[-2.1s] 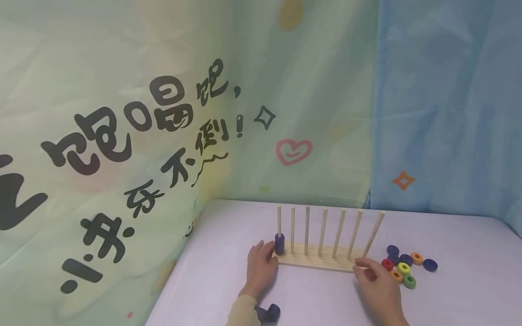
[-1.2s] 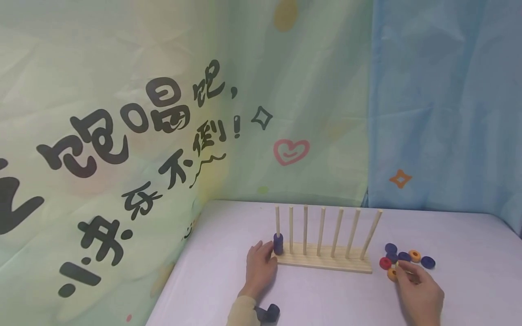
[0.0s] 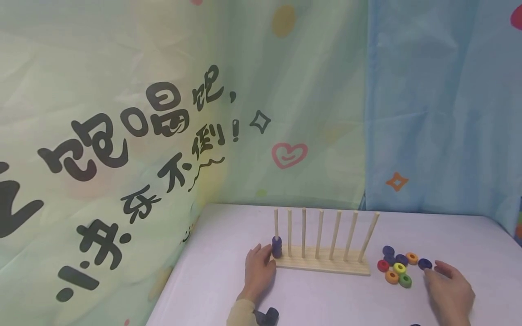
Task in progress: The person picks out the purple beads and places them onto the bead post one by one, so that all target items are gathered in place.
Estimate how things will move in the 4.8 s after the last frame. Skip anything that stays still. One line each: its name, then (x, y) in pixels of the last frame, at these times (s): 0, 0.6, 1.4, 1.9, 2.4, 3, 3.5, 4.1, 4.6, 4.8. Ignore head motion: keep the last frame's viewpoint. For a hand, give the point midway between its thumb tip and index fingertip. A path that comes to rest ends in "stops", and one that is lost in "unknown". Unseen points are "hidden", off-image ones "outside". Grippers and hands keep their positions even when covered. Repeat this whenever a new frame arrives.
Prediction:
purple bead: (425, 264) (425, 264) (424, 267) (417, 266) (403, 264) (387, 271) (369, 273) (351, 277) (338, 281) (336, 282)

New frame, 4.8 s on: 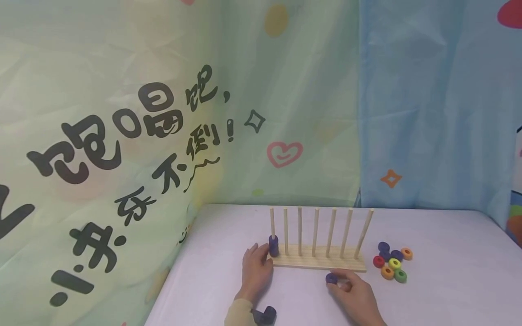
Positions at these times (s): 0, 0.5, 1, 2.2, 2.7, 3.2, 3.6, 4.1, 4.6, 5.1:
purple bead: (332, 279) (325, 270) (315, 256) (298, 233) (291, 224) (285, 215) (282, 209) (272, 206) (271, 212) (273, 235)
right hand: (334, 273) (329, 266) (318, 251) (302, 231) (296, 223) (290, 215) (287, 208) (278, 205) (277, 206) (276, 211)

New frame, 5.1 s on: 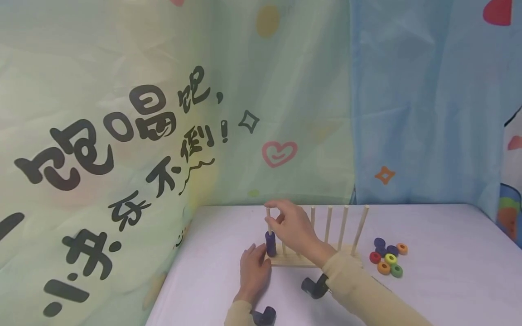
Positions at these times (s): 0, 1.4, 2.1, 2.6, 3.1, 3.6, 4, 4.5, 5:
right hand: (273, 211) (321, 256) (358, 260) (380, 259) (400, 264) (408, 262) (405, 255) (403, 248) (401, 248)

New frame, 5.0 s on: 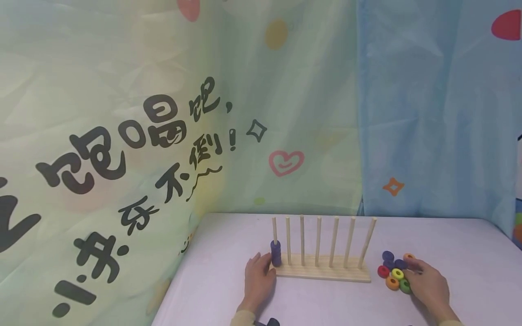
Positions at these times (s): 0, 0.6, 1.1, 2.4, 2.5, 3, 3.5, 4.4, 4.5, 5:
purple bead: (400, 264) (400, 264) (407, 266) (383, 277) (378, 278) (370, 284) (367, 286) (357, 287) (355, 287) (342, 287)
right hand: (410, 262) (404, 261) (409, 261) (383, 270) (379, 273) (371, 281) (370, 284) (358, 283) (356, 283) (344, 280)

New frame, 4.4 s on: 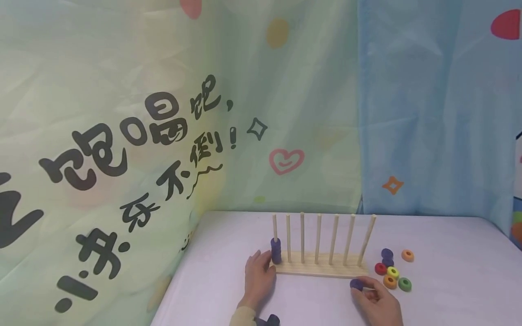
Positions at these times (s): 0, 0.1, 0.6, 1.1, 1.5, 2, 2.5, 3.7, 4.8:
purple bead: (356, 284) (354, 284) (341, 284) (318, 274) (305, 263) (299, 246) (293, 237) (281, 212) (274, 229)
right hand: (357, 280) (355, 280) (343, 277) (321, 270) (309, 259) (302, 245) (298, 234) (286, 209) (279, 216)

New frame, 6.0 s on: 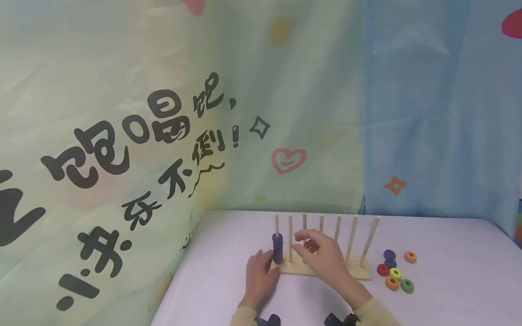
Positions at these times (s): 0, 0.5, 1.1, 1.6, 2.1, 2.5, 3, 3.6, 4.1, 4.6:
right hand: (299, 238) (325, 260) (352, 262) (372, 263) (394, 263) (403, 263) (399, 258) stops

